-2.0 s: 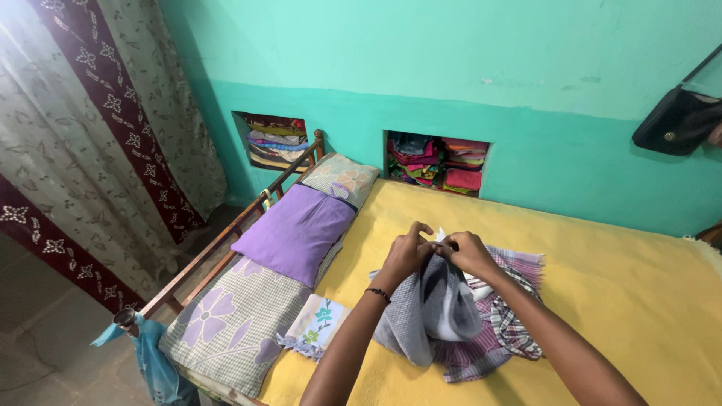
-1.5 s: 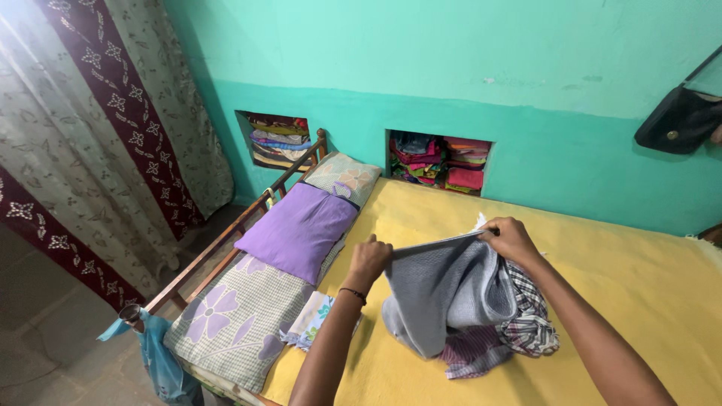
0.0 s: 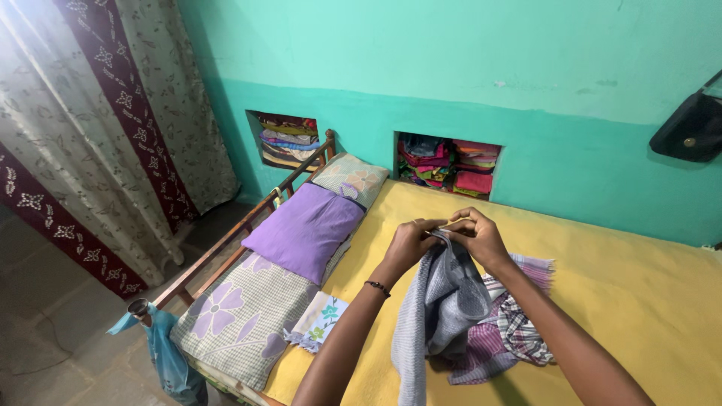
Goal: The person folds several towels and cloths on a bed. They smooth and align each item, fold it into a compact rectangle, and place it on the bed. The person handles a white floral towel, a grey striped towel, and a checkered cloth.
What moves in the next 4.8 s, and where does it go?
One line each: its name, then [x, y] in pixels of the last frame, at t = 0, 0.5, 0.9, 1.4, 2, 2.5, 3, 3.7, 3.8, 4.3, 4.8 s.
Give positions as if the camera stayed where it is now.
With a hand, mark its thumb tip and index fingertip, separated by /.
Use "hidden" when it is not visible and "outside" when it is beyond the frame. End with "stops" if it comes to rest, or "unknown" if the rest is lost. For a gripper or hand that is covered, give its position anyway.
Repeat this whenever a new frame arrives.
grey striped towel: [438, 302] [432, 303] [430, 297] [416, 285] [411, 286] [412, 284] [417, 288] [430, 280] [428, 284] [425, 301] [448, 313]
left hand: [440, 240]/[444, 220] [440, 237]/[441, 226] [434, 225]/[428, 221] [426, 216]/[420, 210] [371, 212]/[363, 210] [361, 208]/[356, 206] [355, 216]/[349, 214] [370, 202]/[364, 194] [374, 206]/[369, 197] [374, 243]/[376, 234] [420, 257]/[434, 239]
right hand: [449, 233]/[453, 220] [452, 237]/[455, 220] [461, 255]/[459, 227] [451, 262]/[451, 236] [480, 268]/[473, 260] [484, 254]/[486, 249] [499, 241]/[492, 237] [494, 222]/[504, 214] [496, 223]/[507, 212] [480, 243]/[473, 239] [494, 227]/[491, 223]

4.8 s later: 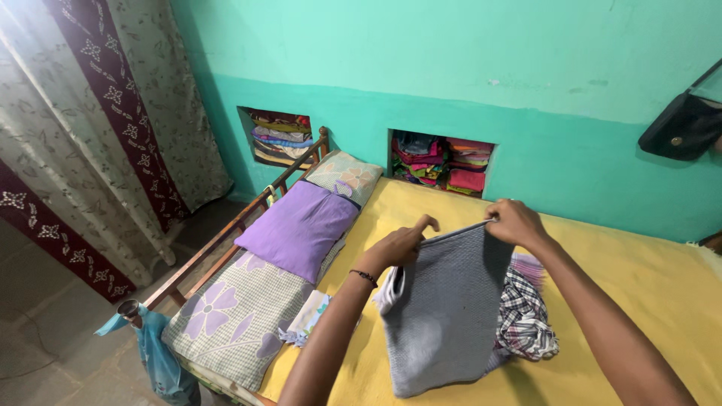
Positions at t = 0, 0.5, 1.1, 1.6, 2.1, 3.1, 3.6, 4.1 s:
grey striped towel: [444, 310] [444, 290] [418, 294] [411, 276] [391, 259] [448, 320] [468, 363] [487, 358]
left hand: [417, 254]/[431, 236] [429, 236]/[435, 215] [435, 210]/[429, 209] [441, 227]/[421, 181] [393, 272]/[358, 251] [404, 327]/[407, 324] [444, 383]/[446, 382] [417, 366]/[405, 353]
right hand: [491, 225]/[487, 221] [488, 235]/[488, 229] [443, 232]/[446, 223] [432, 212]/[426, 218] [408, 217]/[407, 212] [534, 317]/[524, 306] [569, 381]/[564, 370] [539, 353]/[547, 338]

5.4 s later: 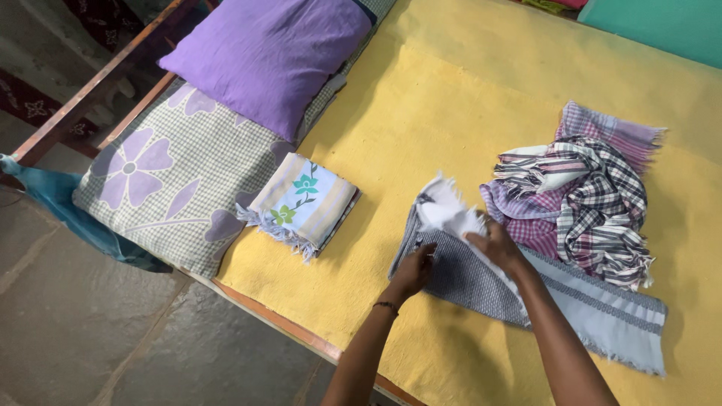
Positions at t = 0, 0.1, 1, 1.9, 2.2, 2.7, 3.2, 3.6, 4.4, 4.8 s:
grey striped towel: [525, 288] [531, 290] [526, 289] [516, 292] [507, 295] [498, 295] [506, 293] [509, 301] [530, 274] [498, 290]
left hand: [424, 255]/[432, 246] [412, 239]/[425, 241] [408, 241]/[405, 237] [427, 262]/[434, 232] [506, 338]/[506, 289] [506, 341]/[502, 291] [517, 333]/[502, 289] [458, 284]/[456, 254] [426, 221]/[428, 221] [389, 269]/[403, 260]
right hand: [465, 237]/[468, 219] [457, 257]/[457, 236] [496, 311]/[519, 286] [537, 332]/[569, 306] [541, 340]/[568, 316] [633, 348]/[649, 352] [632, 336]/[653, 324] [590, 314]/[610, 298] [651, 322]/[653, 306] [610, 371]/[595, 344]

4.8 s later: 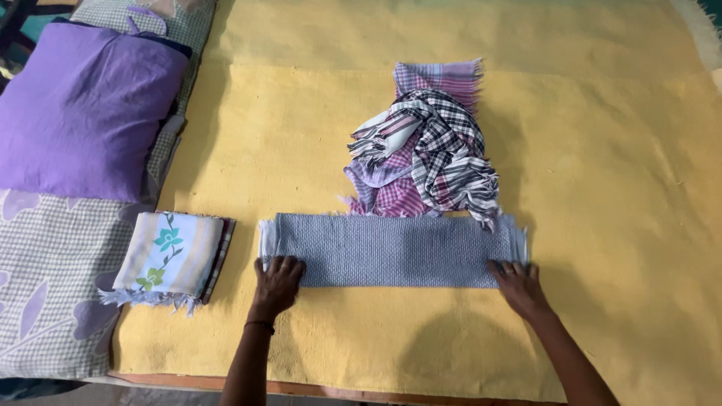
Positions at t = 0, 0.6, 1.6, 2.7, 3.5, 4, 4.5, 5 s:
grey striped towel: [395, 250] [396, 255] [379, 252] [364, 244] [368, 243] [367, 242] [358, 239] [333, 235]
left hand: [291, 276]/[302, 262] [421, 280]/[416, 253] [422, 252]/[421, 250] [388, 243]/[380, 238] [399, 253]/[386, 232] [379, 239]/[371, 237] [376, 236]/[383, 234] [301, 242]/[328, 238]
right hand: [508, 276]/[490, 259] [454, 255]/[475, 229] [465, 257]/[468, 239] [411, 254]/[437, 220] [426, 245]/[434, 245] [428, 239]/[431, 240] [402, 243]/[407, 237] [352, 248]/[350, 235]

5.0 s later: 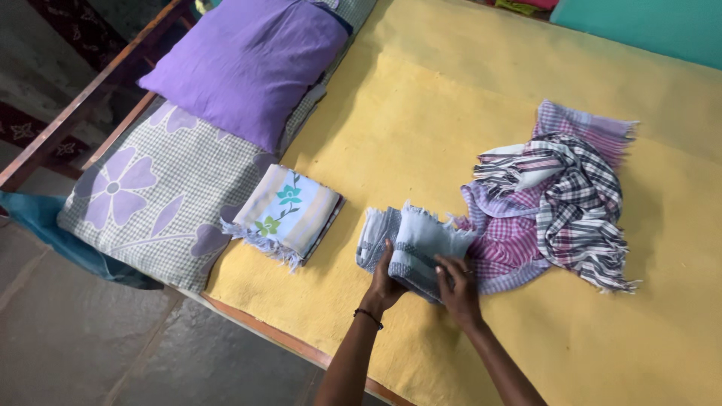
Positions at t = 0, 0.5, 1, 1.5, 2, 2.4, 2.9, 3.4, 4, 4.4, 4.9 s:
left hand: [386, 245]/[409, 250] [401, 254]/[401, 245] [386, 256]/[385, 233] [381, 243]/[367, 225] [384, 237]/[375, 235] [376, 231]/[368, 231] [360, 237]/[364, 235] [366, 239]/[366, 235] [377, 238]/[368, 232] [381, 253]/[361, 235] [391, 258]/[363, 252]
right hand: [438, 270]/[438, 256] [418, 264]/[435, 237] [392, 264]/[408, 234] [387, 266]/[388, 238] [390, 269]/[399, 237] [376, 254]/[384, 222] [369, 251]/[385, 224] [369, 248]/[383, 219] [379, 246]/[387, 221] [375, 249]/[389, 219] [429, 262]/[457, 248]

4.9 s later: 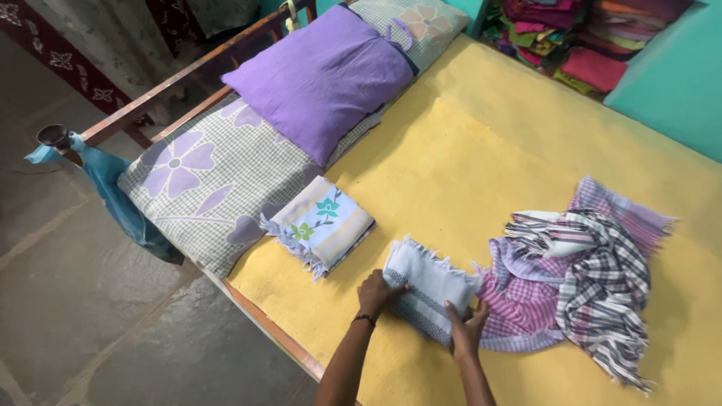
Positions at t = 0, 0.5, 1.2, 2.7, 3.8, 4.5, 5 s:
grey striped towel: [429, 291] [454, 305] [390, 290] [341, 208] [331, 224] [330, 230] [328, 231]
left hand: [408, 290]/[381, 277] [421, 307]/[415, 274] [359, 278]/[350, 236] [315, 178]/[316, 177] [302, 219]/[296, 213] [347, 216]/[347, 198] [356, 220]/[344, 193]
right hand: [446, 302]/[474, 295] [474, 319]/[469, 304] [417, 291]/[407, 287] [364, 232]/[369, 218] [354, 260]/[331, 234] [329, 241]/[341, 213] [320, 234]/[333, 201]

